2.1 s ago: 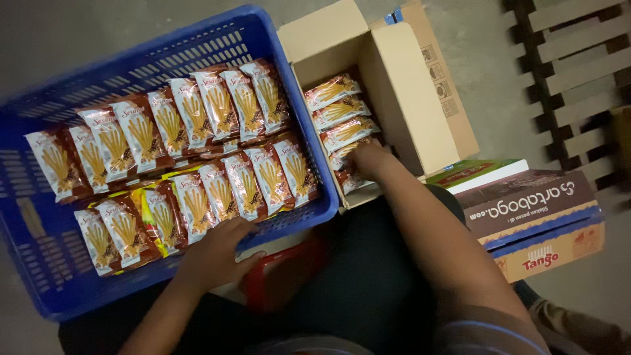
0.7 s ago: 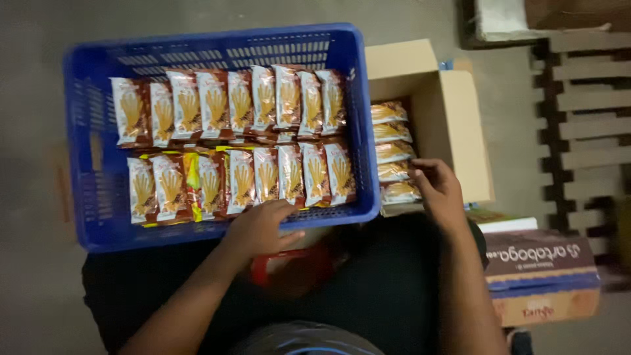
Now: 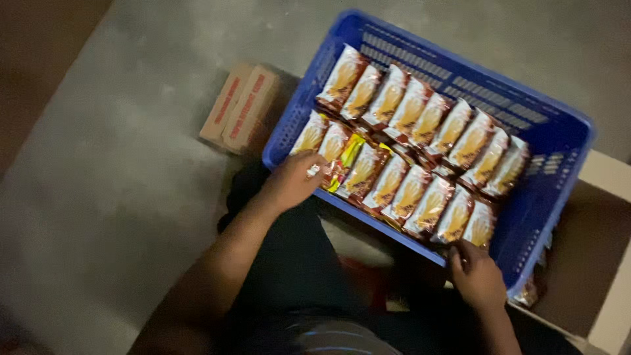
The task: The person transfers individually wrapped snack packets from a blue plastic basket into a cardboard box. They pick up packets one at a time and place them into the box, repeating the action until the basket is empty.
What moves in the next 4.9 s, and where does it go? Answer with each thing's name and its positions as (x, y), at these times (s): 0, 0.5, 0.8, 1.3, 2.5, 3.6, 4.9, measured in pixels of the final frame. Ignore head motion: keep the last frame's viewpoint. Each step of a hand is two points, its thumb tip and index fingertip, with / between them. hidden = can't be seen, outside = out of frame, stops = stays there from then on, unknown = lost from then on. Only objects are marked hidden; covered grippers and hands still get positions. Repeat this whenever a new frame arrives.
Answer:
brown and white snack packet: (334, 150) (334, 153) (336, 152) (351, 145) (598, 317) (508, 265) (529, 265)
left hand: (323, 172)/(328, 165) (328, 157)/(323, 145) (327, 153)/(330, 135) (345, 141)/(335, 136) (465, 291)/(469, 268) (462, 276)/(462, 261) (453, 274)/(457, 261)
right hand: (454, 252)/(453, 246) (452, 254)/(449, 250) (452, 254)/(447, 247) (452, 250)/(448, 245) (607, 352)/(629, 334) (499, 255)/(511, 250) (542, 270)/(544, 250)

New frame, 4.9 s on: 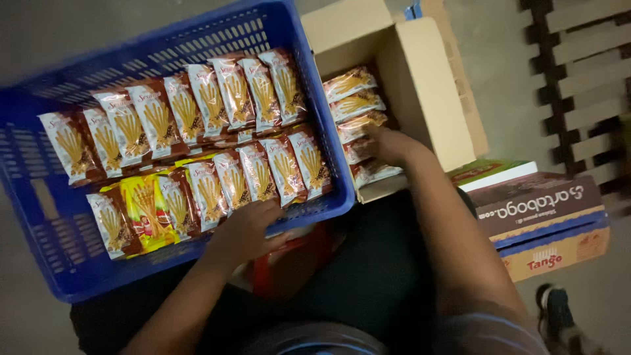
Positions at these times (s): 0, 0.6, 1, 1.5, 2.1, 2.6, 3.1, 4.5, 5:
brown and white snack packet: (71, 146) (71, 146) (71, 146) (71, 146) (83, 151) (151, 211) (293, 247) (361, 129) (361, 128)
left hand: (288, 235)/(286, 219) (261, 231)/(258, 232) (131, 264)/(142, 260) (75, 184)/(102, 180) (86, 174)/(100, 168) (155, 238)/(156, 245) (261, 290)/(264, 292) (273, 219)/(262, 221) (274, 219)/(264, 221)
right hand: (368, 147)/(363, 126) (325, 215)/(315, 208) (272, 225)/(274, 219) (288, 205)/(288, 201) (297, 192)/(297, 193) (280, 205)/(283, 199) (308, 239)/(306, 213) (347, 144)/(346, 125) (334, 130)/(364, 104)

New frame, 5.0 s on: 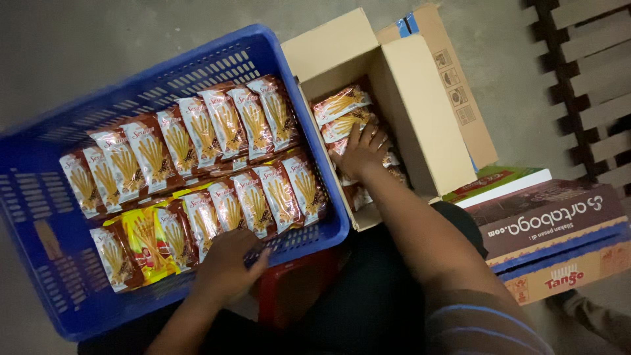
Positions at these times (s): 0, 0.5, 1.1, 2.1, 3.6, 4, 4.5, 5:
brown and white snack packet: (120, 163) (120, 163) (120, 163) (120, 163) (118, 162) (65, 206) (219, 261) (342, 248)
left hand: (269, 252)/(259, 254) (269, 254)/(259, 255) (267, 254)/(257, 259) (250, 258)/(242, 270) (118, 192)/(116, 190) (60, 265)/(60, 247) (189, 326)/(192, 286) (274, 315)/(271, 275)
right hand: (330, 151)/(359, 123) (331, 156)/(347, 127) (356, 168)/(367, 159) (304, 222)/(297, 218) (299, 223)/(299, 216) (283, 234)/(289, 228) (240, 286)/(239, 247) (360, 262)/(359, 236)

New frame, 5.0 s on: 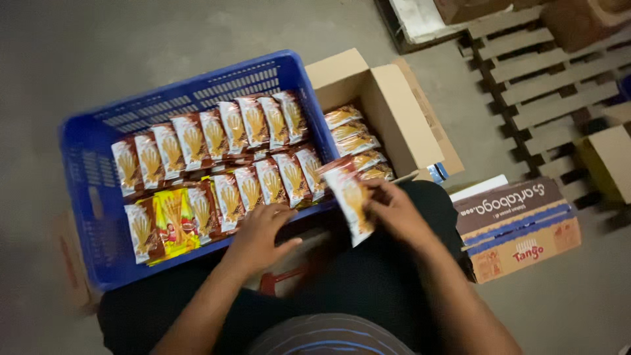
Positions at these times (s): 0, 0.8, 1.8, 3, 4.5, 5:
brown and white snack packet: (350, 198) (348, 126) (347, 131) (341, 124) stops
left hand: (299, 241)/(296, 214) (293, 219)/(291, 201) (289, 225)/(289, 207) (293, 221)/(283, 212) (155, 165)/(162, 171) (179, 159)/(181, 165)
right hand: (364, 205)/(362, 186) (358, 120)/(349, 119) (325, 130)/(339, 117) (346, 129)/(349, 122) (303, 198)/(295, 195) (309, 198)/(305, 195)

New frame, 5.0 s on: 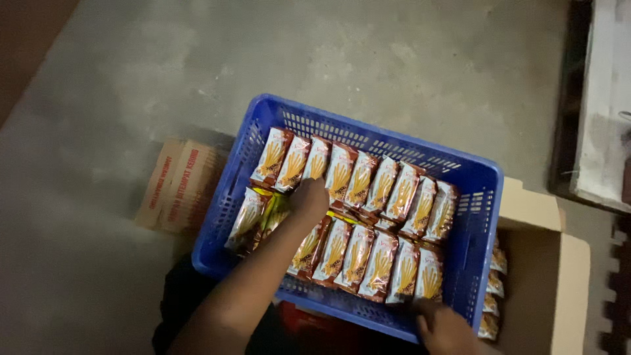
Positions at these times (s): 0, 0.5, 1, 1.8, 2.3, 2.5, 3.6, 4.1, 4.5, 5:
brown and white snack packet: (340, 174) (376, 255) (424, 340) (533, 282) (493, 240) (488, 239) (490, 235) (488, 232) (496, 241) (496, 241)
left hand: (326, 189)/(321, 192) (353, 272)/(344, 261) outside/(400, 333) (423, 323)/(413, 324) (413, 310)/(409, 309) (410, 311)/(407, 306) (407, 311)/(406, 309) (408, 309)/(403, 308) (406, 311)/(403, 308) (406, 314)/(402, 312)
right hand: (420, 319)/(413, 307) (418, 313)/(413, 305) (443, 353)/(453, 329) (553, 301)/(544, 283) (507, 256)/(496, 233) (494, 243)/(489, 229) (472, 221)/(503, 229) (466, 219)/(493, 225) (467, 245)/(471, 224) (468, 268)/(478, 242)

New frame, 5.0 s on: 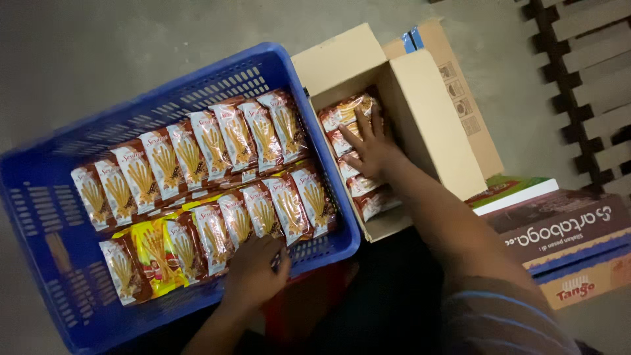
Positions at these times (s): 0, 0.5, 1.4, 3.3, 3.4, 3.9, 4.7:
brown and white snack packet: (124, 269) (124, 269) (124, 269) (82, 283) (70, 291) (229, 313) (382, 200)
left hand: (285, 255)/(285, 254) (284, 253)/(284, 255) (246, 285)/(250, 300) (84, 290)/(90, 298) (79, 302)/(86, 309) (207, 336)/(205, 337) (270, 280)/(264, 273)
right hand: (341, 158)/(340, 125) (349, 157)/(346, 127) (339, 214)/(344, 184) (359, 198)/(359, 168) (352, 199)/(354, 167) (258, 308)/(260, 262) (398, 189)/(382, 179)

